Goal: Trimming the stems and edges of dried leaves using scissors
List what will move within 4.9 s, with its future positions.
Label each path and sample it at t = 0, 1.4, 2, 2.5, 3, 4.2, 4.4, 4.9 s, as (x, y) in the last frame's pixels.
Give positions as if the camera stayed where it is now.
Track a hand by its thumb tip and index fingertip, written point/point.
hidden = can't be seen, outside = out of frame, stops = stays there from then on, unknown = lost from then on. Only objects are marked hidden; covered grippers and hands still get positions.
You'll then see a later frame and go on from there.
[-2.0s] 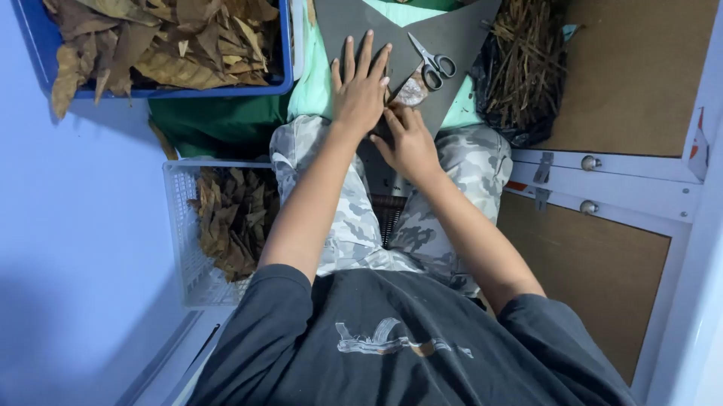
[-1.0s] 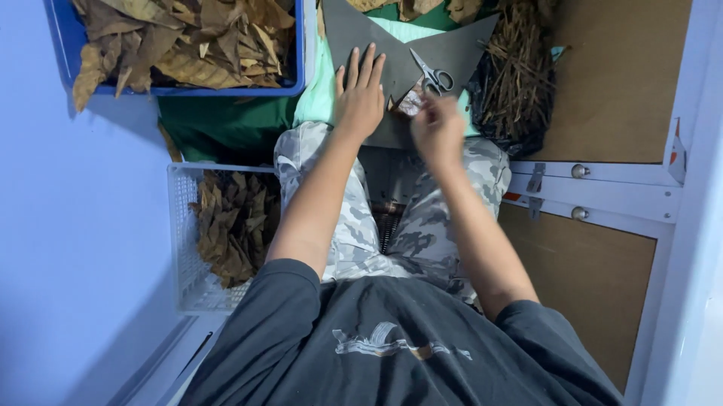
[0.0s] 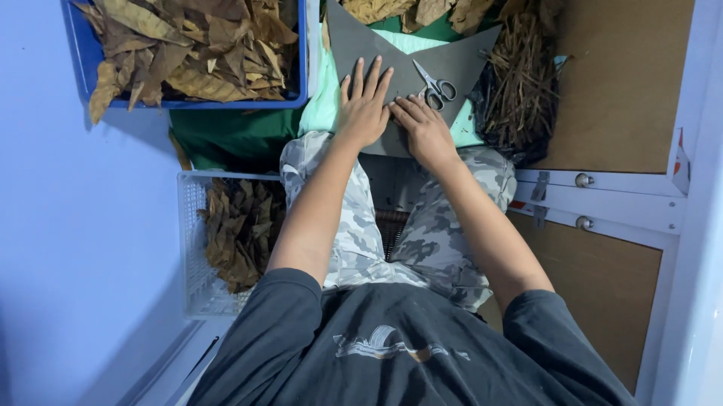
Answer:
left hand: (389, 105)/(388, 68) (390, 100)/(387, 68) (387, 92)/(380, 65) (381, 93)/(377, 58) (379, 95)/(373, 56) (397, 108)/(404, 100) (403, 113)/(406, 100) (405, 121)/(412, 111)
right hand: (402, 126)/(394, 103) outside outside outside unknown

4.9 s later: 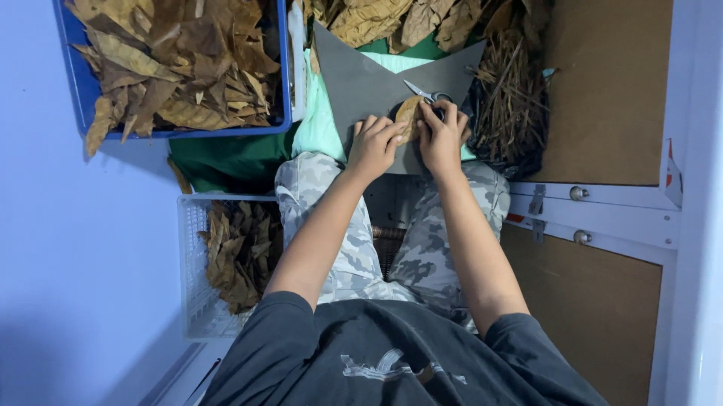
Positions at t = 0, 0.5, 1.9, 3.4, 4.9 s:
black-handled scissors: (427, 96) (427, 96) (427, 96) (429, 98) (402, 149)
tan dried leaf: (407, 117) (404, 122) (405, 130) (385, 108) (382, 111)
left hand: (400, 135)/(407, 125) (396, 140)/(406, 131) (398, 147)/(403, 146) (380, 130)/(387, 120) (387, 128)/(390, 121)
right hand: (416, 123)/(420, 103) (420, 116)/(416, 101) (410, 115)/(420, 116) (430, 115)/(431, 104) (395, 157)/(398, 154)

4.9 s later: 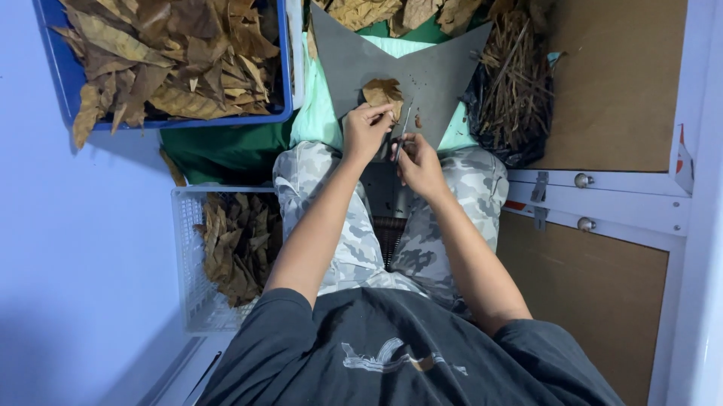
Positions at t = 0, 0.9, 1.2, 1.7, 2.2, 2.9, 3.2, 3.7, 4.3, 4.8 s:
black-handled scissors: (403, 135) (393, 134) (394, 134) (398, 130) (397, 126) (397, 127) (397, 126) (402, 119) (388, 128) (388, 128)
tan dried leaf: (383, 96) (378, 92) (379, 93) (381, 93) (379, 91) (378, 92) (377, 92) (362, 87) stops
left hand: (388, 114)/(391, 106) (394, 116)/(385, 101) (397, 117)/(387, 100) (398, 115)/(388, 98) (397, 113)/(387, 97) (398, 114)/(388, 97) (397, 115)/(388, 97) (372, 101)/(369, 92) (374, 107)/(373, 96) (367, 107)/(364, 91)
right hand: (397, 144)/(398, 141) (389, 143)/(389, 142) (391, 138)/(389, 139) (394, 133)/(392, 136) (395, 131)/(391, 134) (394, 126)/(390, 131) (393, 127)/(391, 131) (399, 129)/(409, 110) (437, 91)/(438, 74) (448, 84)/(449, 84)

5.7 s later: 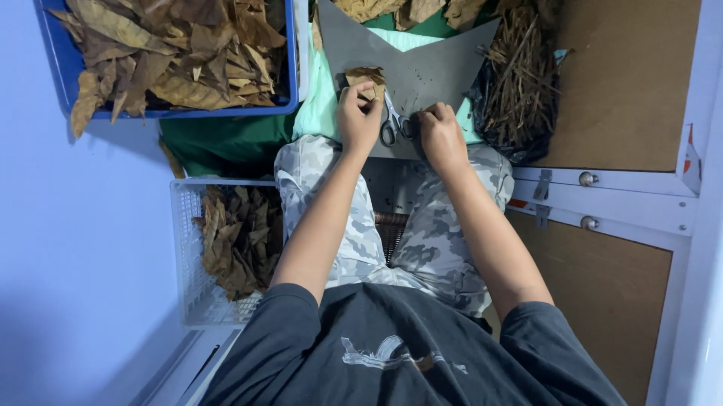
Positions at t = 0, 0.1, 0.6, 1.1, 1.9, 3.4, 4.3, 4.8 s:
tan dried leaf: (366, 81) (367, 82) (367, 80) (368, 82) (374, 81) (506, 43) (480, 51) (391, 81)
left hand: (373, 100)/(373, 85) (374, 101)/(373, 85) (377, 103)/(374, 85) (377, 103)/(374, 86) (377, 104)/(378, 85) (491, 82)/(514, 35) (462, 88)/(482, 41) (386, 97)/(390, 76)
right hand: (420, 114)/(419, 118) (423, 115)/(422, 116) (461, 93)/(467, 59) (423, 110)/(454, 75) (406, 112)/(407, 82) (477, 92)/(504, 68) (462, 102)/(481, 67) (413, 114)/(407, 87)

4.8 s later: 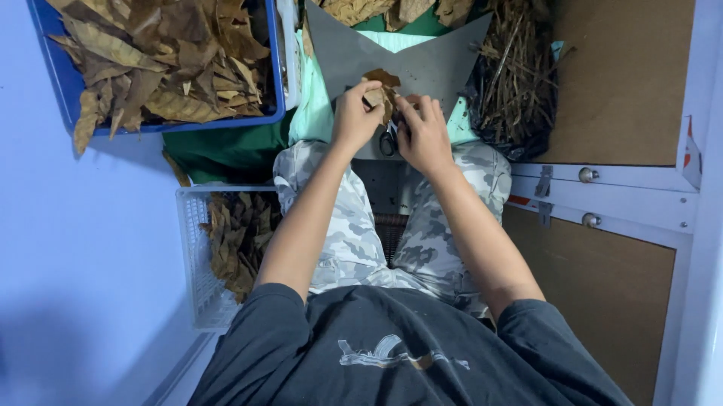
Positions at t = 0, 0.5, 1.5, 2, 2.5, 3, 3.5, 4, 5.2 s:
black-handled scissors: (387, 138) (388, 136) (389, 133) (400, 125) (387, 136) (389, 140) (387, 136) (385, 134) (393, 128)
left hand: (378, 106)/(380, 86) (373, 110)/(375, 89) (374, 123)/(373, 83) (374, 127)/(371, 77) (373, 127)/(372, 76) (376, 130)/(376, 77) (379, 128)/(374, 75) (378, 124)/(374, 74) (386, 127)/(385, 81)
right hand: (403, 122)/(395, 97) (380, 130)/(380, 102) (387, 145)/(396, 125) (404, 147)/(405, 128) (389, 145)/(381, 140) (390, 147)/(382, 144) (390, 150)/(380, 140) (386, 150)/(380, 141) (393, 139)/(384, 132)

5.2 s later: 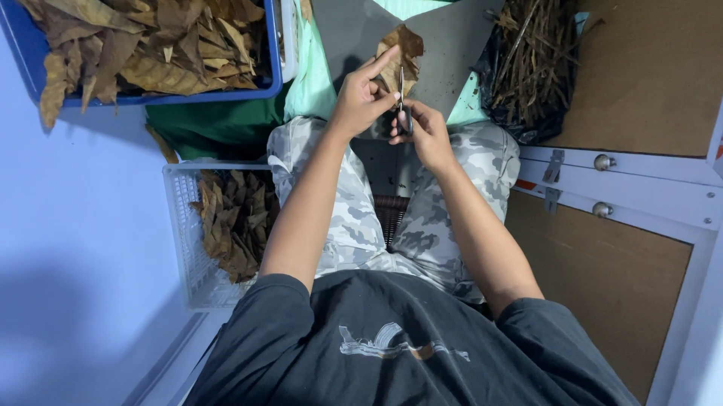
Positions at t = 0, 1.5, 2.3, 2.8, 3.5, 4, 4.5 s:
tan dried leaf: (399, 60) (394, 69) (398, 71) (398, 67) (396, 66) (407, 78) (408, 79)
left hand: (395, 100)/(397, 48) (388, 86)/(398, 57) (396, 92)/(403, 56) (397, 90)/(403, 54) (395, 88)/(396, 47) (401, 104)/(410, 59) (403, 102)/(410, 56)

